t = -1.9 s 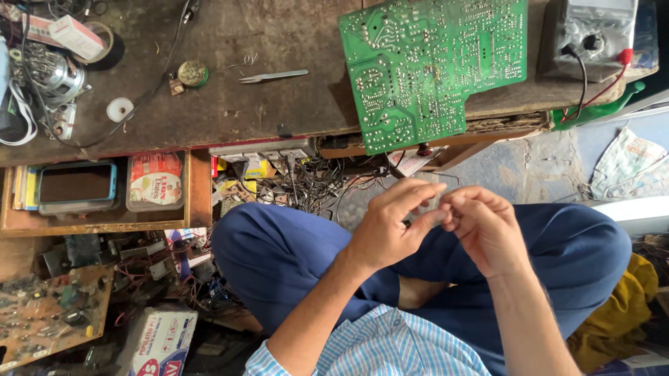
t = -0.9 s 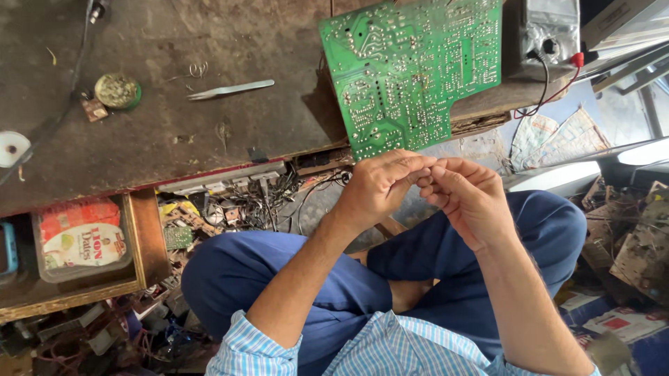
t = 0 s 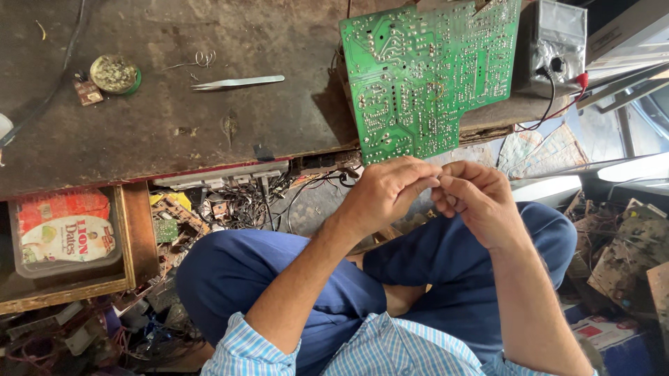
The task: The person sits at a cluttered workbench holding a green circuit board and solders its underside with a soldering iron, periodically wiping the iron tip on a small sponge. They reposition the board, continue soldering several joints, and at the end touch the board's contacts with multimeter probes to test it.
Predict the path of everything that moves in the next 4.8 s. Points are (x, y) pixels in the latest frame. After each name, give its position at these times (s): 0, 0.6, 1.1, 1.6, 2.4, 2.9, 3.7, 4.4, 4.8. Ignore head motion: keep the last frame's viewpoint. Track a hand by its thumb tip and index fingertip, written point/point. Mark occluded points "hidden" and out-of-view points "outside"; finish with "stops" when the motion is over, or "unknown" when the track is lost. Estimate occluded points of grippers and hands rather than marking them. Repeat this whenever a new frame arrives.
left hand: (432, 183)/(435, 168) (466, 259)/(455, 252) (462, 252)/(463, 248) (464, 252)/(460, 247) (461, 247)/(449, 241) (464, 246)/(455, 240) (450, 234)/(462, 223) (447, 233)/(441, 231) (433, 182)/(433, 163)
right hand: (450, 176)/(443, 180) (446, 110)/(449, 113) (444, 109)/(447, 112) (443, 107)/(447, 110) (438, 107)/(444, 106) (442, 103)/(448, 99) (252, 70)/(257, 65) (252, 79)/(255, 71) (466, 159)/(459, 160)

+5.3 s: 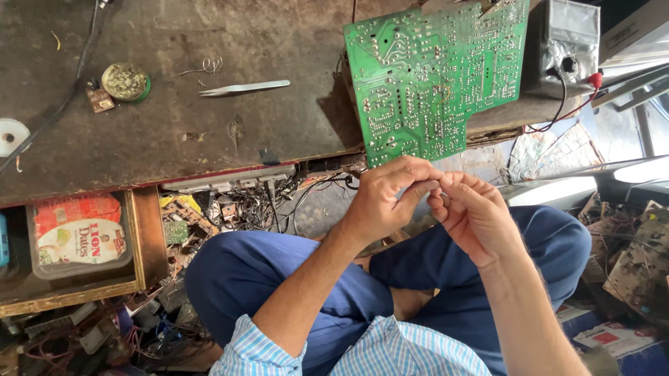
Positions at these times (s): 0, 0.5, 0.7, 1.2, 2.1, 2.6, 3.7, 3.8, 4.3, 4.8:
left hand: (432, 184)/(437, 173) (432, 184)/(436, 172) (430, 182)/(433, 172) (433, 184)/(436, 175) (434, 185)/(430, 176) (463, 253)/(463, 248) (461, 248)/(463, 247) (461, 249)/(462, 247) (468, 250)/(466, 244) (462, 248)/(455, 244)
right hand: (451, 178)/(441, 182) (452, 178)/(442, 183) (451, 179)/(442, 183) (451, 182)/(441, 187) (458, 178)/(451, 185) (456, 113)/(459, 113) (447, 110)/(452, 112) stops

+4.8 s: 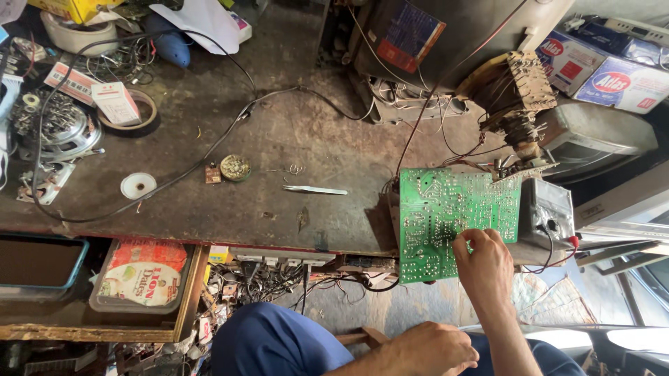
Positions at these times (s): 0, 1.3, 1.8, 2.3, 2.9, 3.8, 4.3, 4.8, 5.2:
left hand: (470, 371)/(463, 365) (458, 355)/(452, 353) (448, 342)/(441, 339) (435, 336)/(428, 331) (304, 264)/(292, 272) (326, 310)/(313, 305) (322, 300)/(318, 296) (329, 305)/(316, 304) (333, 284)/(320, 294)
right hand: (460, 238)/(463, 238) (413, 254)/(415, 249) (300, 176)/(303, 177) (294, 174)/(300, 169) (456, 307)/(464, 311) (442, 308)/(443, 297) (429, 303)/(430, 292) stops

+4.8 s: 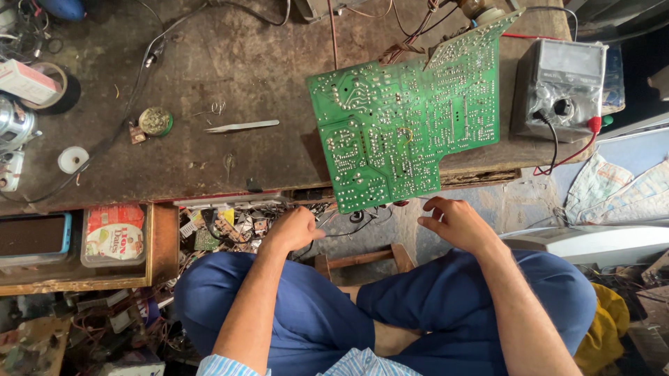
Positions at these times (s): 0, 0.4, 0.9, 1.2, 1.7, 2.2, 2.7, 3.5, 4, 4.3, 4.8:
left hand: (319, 234)/(307, 235) (319, 215)/(310, 225) (312, 231)/(315, 229) (320, 227)/(314, 223) (327, 223)/(316, 225) (324, 225)/(315, 224) (325, 226)/(315, 224) (326, 225)/(317, 223) (334, 222)/(324, 218) (337, 219)/(326, 215) (153, 150)/(145, 145)
right hand: (421, 220)/(428, 209) (422, 219)/(429, 208) (423, 220)/(431, 207) (424, 220)/(431, 206) (423, 222)/(431, 209) (424, 222)/(431, 208) (425, 222)/(433, 208) (426, 221)/(433, 209) (396, 224)/(401, 211) (396, 215)/(400, 202) (395, 178)/(397, 173)

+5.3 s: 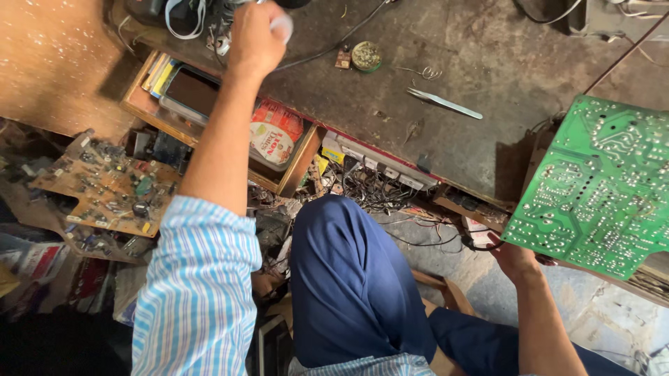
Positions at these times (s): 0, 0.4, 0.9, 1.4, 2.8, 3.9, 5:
small white solder spool: (281, 27) (353, 33) (404, 110) (507, 236) (577, 195) (546, 185) outside
yellow-handled soldering iron: hidden hidden (526, 271) outside (631, 349) (614, 341) (640, 360)
left hand: (293, 27)/(292, 22) (357, 29)/(348, 26) (407, 110)/(394, 104) (516, 250)/(511, 211) (576, 221)/(581, 179) (550, 191)/(545, 190) outside
right hand: (500, 212)/(493, 214) (487, 222)/(485, 224) (535, 271)/(516, 268) outside (616, 357)/(642, 356) (606, 346)/(636, 344) (634, 369)/(666, 367)

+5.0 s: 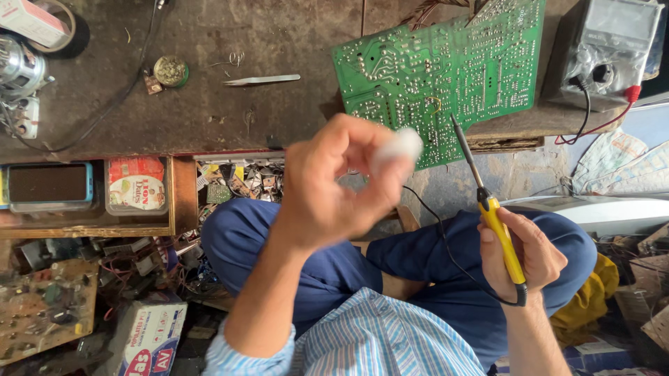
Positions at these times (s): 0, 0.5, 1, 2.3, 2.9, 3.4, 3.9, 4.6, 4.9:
small white solder spool: (397, 150) hidden hidden (398, 268) (354, 184) (402, 113) (401, 109) stops
yellow-handled soldering iron: (490, 212) (497, 213) (504, 214) (550, 203) (533, 207) (494, 209) (469, 188) (463, 182) (459, 182)
right hand: (489, 221)/(507, 208) (496, 227)/(513, 212) (501, 229)/(520, 213) (550, 221)/(542, 207) (529, 226)/(549, 212) (494, 218)/(509, 206) (469, 200)/(481, 185) (462, 193)/(470, 178) (458, 197)/(464, 182)

